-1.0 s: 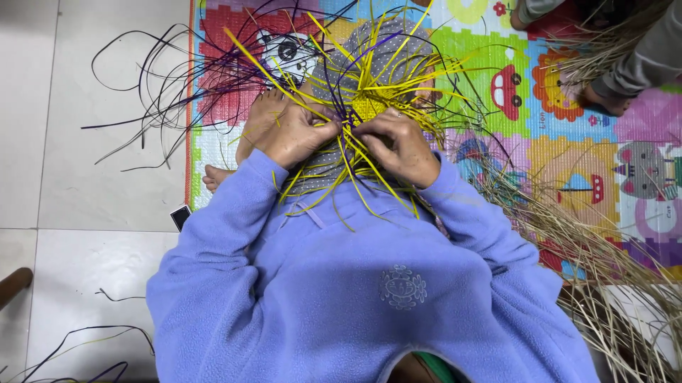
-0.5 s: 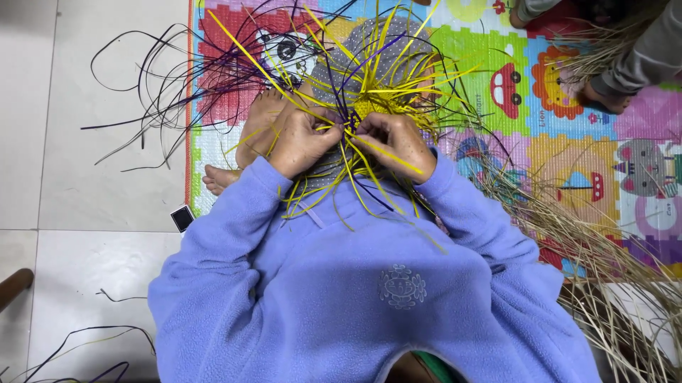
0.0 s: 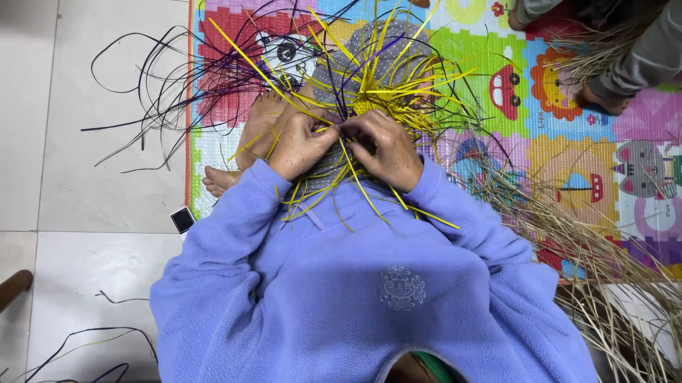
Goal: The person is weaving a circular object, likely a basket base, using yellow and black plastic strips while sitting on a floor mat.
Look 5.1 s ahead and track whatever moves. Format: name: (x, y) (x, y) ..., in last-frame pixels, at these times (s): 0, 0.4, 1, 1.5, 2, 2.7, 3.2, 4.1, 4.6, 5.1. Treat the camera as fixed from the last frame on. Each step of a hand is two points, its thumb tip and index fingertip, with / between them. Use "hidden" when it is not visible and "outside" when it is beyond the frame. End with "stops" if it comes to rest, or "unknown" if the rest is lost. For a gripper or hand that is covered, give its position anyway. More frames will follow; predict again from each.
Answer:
right hand: (349, 144)/(343, 126) (347, 126)/(341, 125) (345, 146)/(343, 146) (361, 146)/(352, 143) (358, 151)/(360, 149) (351, 146)/(355, 136) (363, 144)/(362, 139) (343, 106)/(344, 101) (352, 118)/(350, 113) (342, 113)/(341, 113)

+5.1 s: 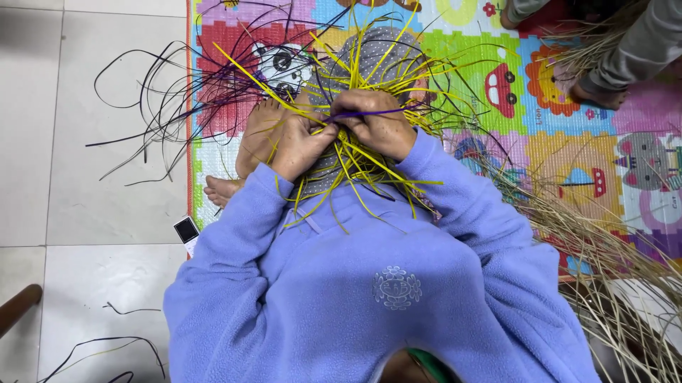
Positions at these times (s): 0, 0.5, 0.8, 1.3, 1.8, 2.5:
right hand: (336, 115)/(335, 116) (353, 152)/(354, 152) (360, 141)/(363, 134) (356, 150)/(349, 147) (355, 129)/(348, 124) (351, 127)/(343, 112)

